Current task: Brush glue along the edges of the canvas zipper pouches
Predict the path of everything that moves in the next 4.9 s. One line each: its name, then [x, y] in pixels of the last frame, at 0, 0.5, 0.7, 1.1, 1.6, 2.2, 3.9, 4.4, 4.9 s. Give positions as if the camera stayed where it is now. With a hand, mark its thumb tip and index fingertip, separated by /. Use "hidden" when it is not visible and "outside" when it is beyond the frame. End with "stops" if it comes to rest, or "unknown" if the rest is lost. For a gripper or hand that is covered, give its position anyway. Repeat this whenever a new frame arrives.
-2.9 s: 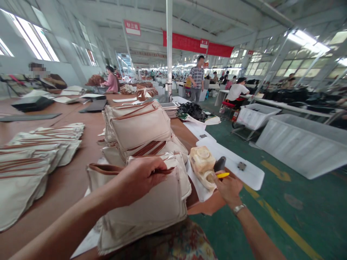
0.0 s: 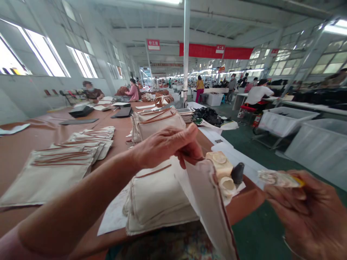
yellow-handled glue brush: [285, 180] [248, 190] [244, 189] [246, 192] [230, 189] [224, 184] hidden hidden [256, 195]
cream canvas pouch with brown zipper: [206, 202] [161, 207] [157, 208] [158, 205] [161, 216] [161, 219] outside [51, 196] [51, 196]
cream canvas pouch with brown zipper: [158, 191] [158, 191] [158, 191] [158, 191] [158, 191] [158, 191] [158, 191] [131, 177] [170, 178]
left hand: [196, 132]/[198, 164] [164, 178]/[150, 187] [169, 184]/[162, 180] [190, 186]/[187, 181] [188, 192]/[192, 192] [190, 196]/[195, 197] outside [152, 161]/[152, 159] [187, 164]/[183, 166]
right hand: [294, 179]/[302, 188] [247, 183]/[253, 196] [244, 184]/[250, 197] [242, 184]/[247, 196] [225, 183]/[225, 186] [217, 180]/[217, 184] unknown

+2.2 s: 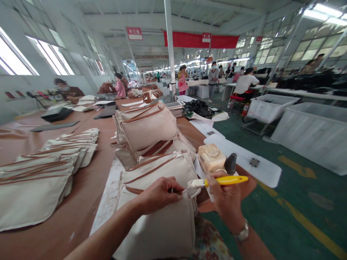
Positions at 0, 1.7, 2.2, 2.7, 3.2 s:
yellow-handled glue brush: [217, 181] hidden hidden [251, 190] [224, 168]
cream canvas pouch with brown zipper: [156, 222] outside [20, 220] stops
cream canvas pouch with brown zipper: [163, 170] [163, 170] [131, 195] [158, 188] [167, 206]
left hand: [183, 199]/[187, 199] outside [139, 165]/[140, 162] [179, 163]/[175, 165] [188, 189]/[189, 186]

